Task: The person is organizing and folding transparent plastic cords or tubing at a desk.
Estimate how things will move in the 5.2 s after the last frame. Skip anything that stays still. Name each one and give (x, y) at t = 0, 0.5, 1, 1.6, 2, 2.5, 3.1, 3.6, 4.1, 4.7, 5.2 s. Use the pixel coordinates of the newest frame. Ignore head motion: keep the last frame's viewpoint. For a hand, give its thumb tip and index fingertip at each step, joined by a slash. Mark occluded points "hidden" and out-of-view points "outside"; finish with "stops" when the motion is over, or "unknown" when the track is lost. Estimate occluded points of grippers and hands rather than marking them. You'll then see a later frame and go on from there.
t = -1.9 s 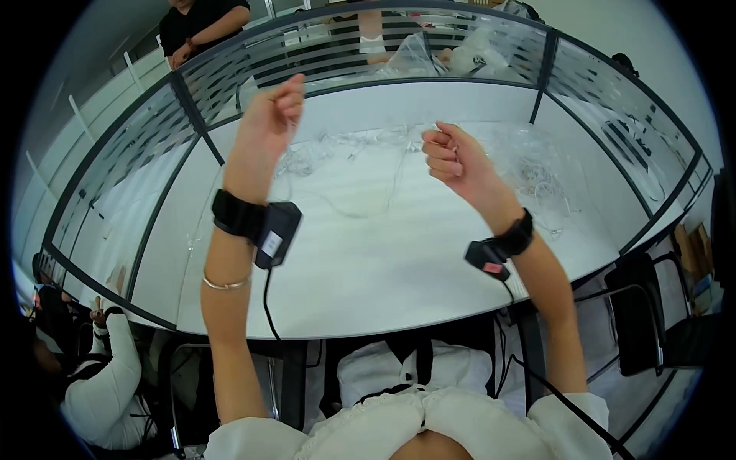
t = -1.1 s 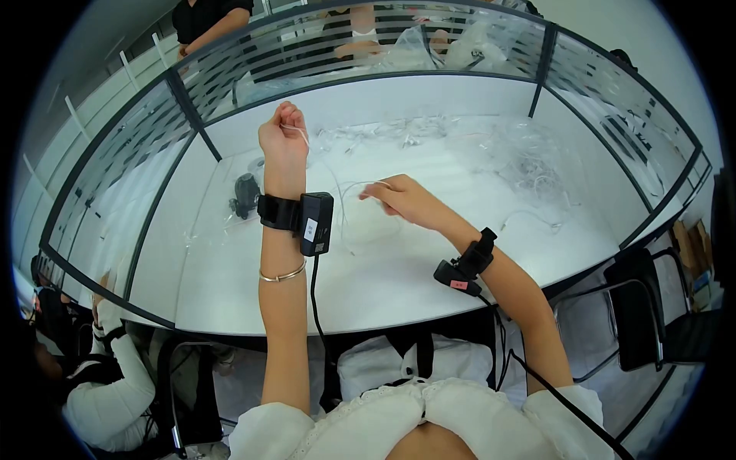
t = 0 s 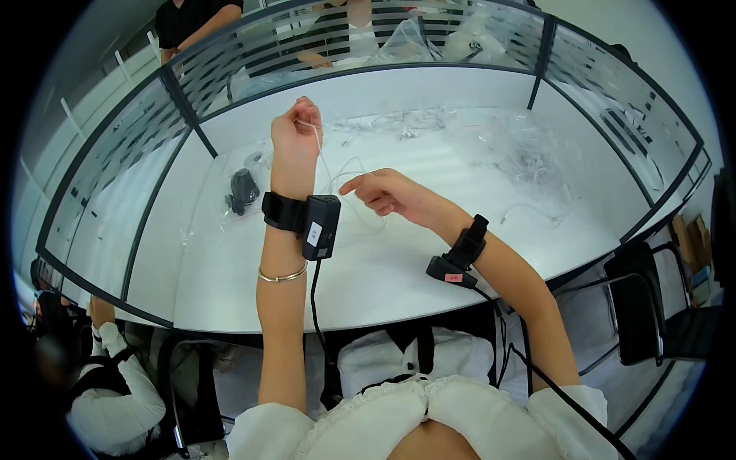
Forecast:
white wired earphones: (342, 184) (340, 190) (364, 166) (386, 143) (378, 143) (376, 138) (369, 137) (369, 137) (375, 132) (391, 136) (380, 112)
left hand: (296, 105)/(294, 100) (276, 112)/(279, 107) (312, 113)/(309, 124) (401, 130)/(378, 154) (391, 134)/(367, 152) (393, 143)/(385, 150) (367, 128)/(360, 136) (370, 128)/(365, 137) (379, 120)/(351, 136) (408, 124)/(385, 142) (357, 104)/(331, 127)
right hand: (360, 190)/(355, 197) (360, 188)/(376, 220) (381, 157)/(408, 187) (402, 142)/(412, 174) (399, 147)/(408, 181) (400, 141)/(399, 174) (401, 142)/(399, 181) (400, 140)/(415, 173) (401, 139)/(416, 171) (413, 130)/(429, 150) (498, 96)/(494, 108)

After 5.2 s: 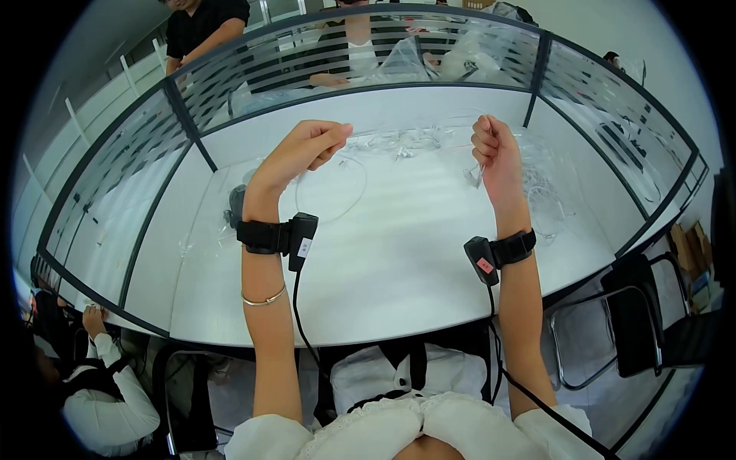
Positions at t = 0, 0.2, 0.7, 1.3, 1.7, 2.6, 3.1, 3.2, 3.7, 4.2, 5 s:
white wired earphones: (374, 135) (394, 133) (414, 126) (395, 176) (409, 190) (406, 181) (410, 182) (413, 180) (407, 173) (367, 176) (347, 167)
left hand: (351, 127)/(327, 149) (343, 131)/(317, 152) (328, 109)/(311, 135) (367, 106)/(354, 132) (395, 124)/(395, 150) (387, 132)/(391, 149) (403, 138)/(407, 154) (402, 138)/(407, 153) (405, 144)/(408, 158) (345, 113)/(342, 124) (285, 92)/(296, 110)
right hand: (491, 118)/(486, 129) (500, 116)/(496, 126) (516, 118)/(508, 119) (444, 128)/(431, 139) (419, 139)/(408, 157) (407, 151)/(398, 169) (420, 142)/(419, 162) (421, 142)/(419, 162) (415, 150)/(416, 168) (381, 173)/(387, 193) (376, 175)/(372, 193)

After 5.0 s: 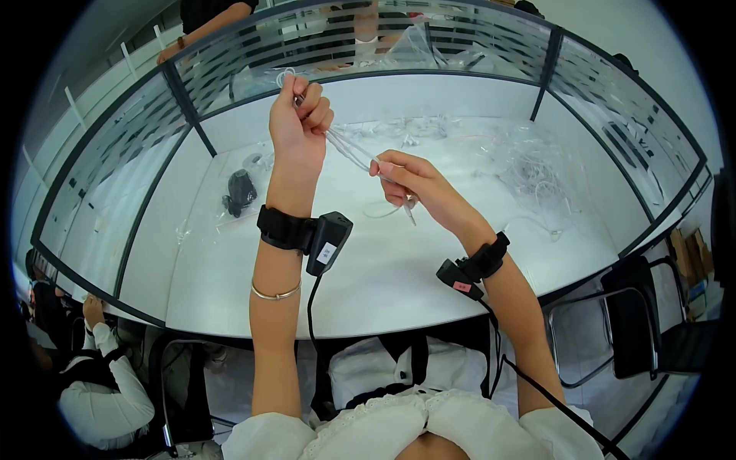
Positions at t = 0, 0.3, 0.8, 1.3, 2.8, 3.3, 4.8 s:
white wired earphones: (353, 152) (351, 153) (349, 157) (346, 157) (327, 162) (332, 155) (364, 146)
left hand: (289, 72)/(300, 90) (293, 73)/(301, 89) (301, 80)/(304, 96) (302, 87)/(314, 84) (252, 91)/(258, 79) (261, 87)/(283, 89) (355, 43)/(352, 54)
right hand: (384, 161)/(379, 180) (385, 162)/(374, 180) (383, 162)/(381, 185) (385, 162)/(388, 189) (377, 188)/(380, 206) (385, 187)/(387, 204) (383, 139)/(385, 98)

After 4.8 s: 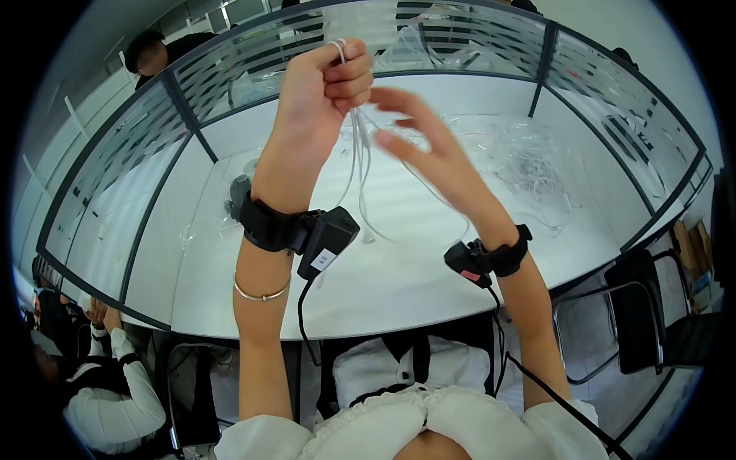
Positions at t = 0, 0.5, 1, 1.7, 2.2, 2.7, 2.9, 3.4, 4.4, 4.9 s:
white wired earphones: (359, 147) (333, 146) (331, 170) (360, 172) (386, 159) (379, 157) (395, 162) (397, 166) (391, 172) (369, 187)
left hand: (347, 48)/(344, 58) (237, 82)/(233, 88) (251, 171)/(261, 163) (349, 200)/(352, 209) (350, 195)/(365, 213) (340, 193)/(346, 200) (354, 207)/(361, 214) (361, 190)/(364, 213) (359, 205)/(355, 210) (333, 197)/(336, 206)
right hand: (377, 140)/(378, 100) (381, 165)/(398, 202) (380, 164)/(388, 192) (383, 167)/(396, 188) (428, 123)/(437, 153) (419, 137)/(426, 167) (434, 123)/(438, 153) (438, 127)/(442, 159) (427, 139)/(430, 167) (397, 170)/(406, 199)

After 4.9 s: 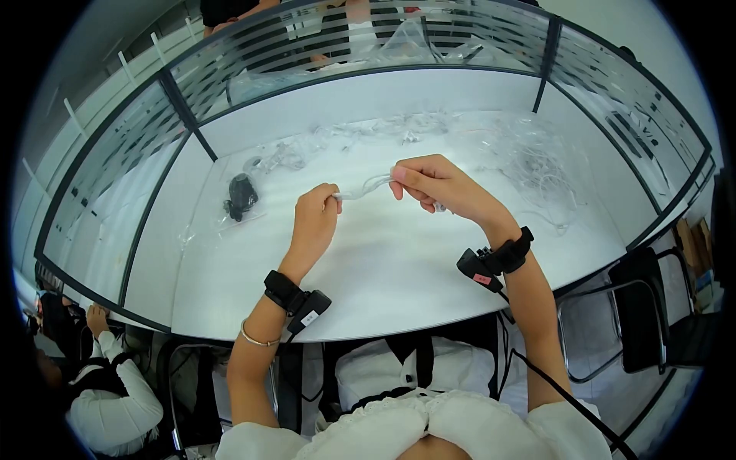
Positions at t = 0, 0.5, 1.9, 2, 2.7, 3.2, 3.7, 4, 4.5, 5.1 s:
white wired earphones: (368, 186) (390, 171) (347, 167) (344, 170) (325, 186) (338, 191) (370, 223) (366, 207) (339, 183) (351, 179)
left hand: (331, 196)/(334, 205) (345, 207)/(345, 218) (358, 184)/(345, 216) (357, 193)/(346, 216) (328, 183)/(339, 204) (336, 184)/(343, 196) (379, 217)/(375, 212) (369, 210)/(375, 221) (348, 182)/(353, 197) (353, 180)/(364, 188)
right hand: (397, 169)/(407, 199) (431, 132)/(445, 162) (360, 181)/(362, 190) (361, 188)/(366, 195) (345, 219)/(345, 216) (361, 187)/(362, 199) (370, 184)/(369, 168) (379, 170)/(377, 159) (364, 201)/(354, 190) (364, 186)/(356, 183)

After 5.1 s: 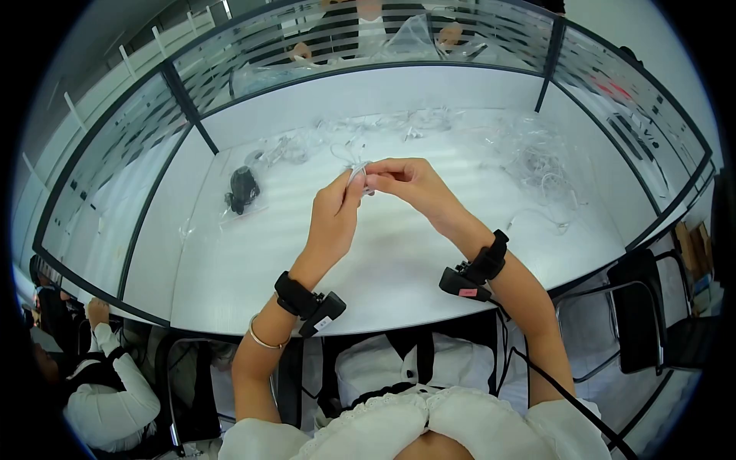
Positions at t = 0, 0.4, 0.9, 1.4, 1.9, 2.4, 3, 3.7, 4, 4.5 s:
white wired earphones: (358, 172) (354, 176) (361, 181) (358, 182) (355, 188) (368, 186) (365, 184) (369, 187) (370, 188) (372, 181)
left hand: (360, 173)/(370, 182) (345, 162)/(367, 178) (358, 171)/(369, 197) (346, 164)/(354, 192) (348, 170)/(355, 188) (359, 172)/(360, 185) (342, 166)/(350, 187) (358, 175)/(370, 172) (356, 174)/(367, 191) (350, 164)/(364, 188)
right hand: (371, 179)/(362, 176) (365, 179)/(358, 174) (362, 194)/(368, 199) (360, 195)/(362, 195) (359, 210)/(362, 202) (373, 195)/(383, 199) (368, 192)/(370, 192) (375, 192)/(376, 190) (375, 193)/(375, 188) (382, 177)/(376, 184)

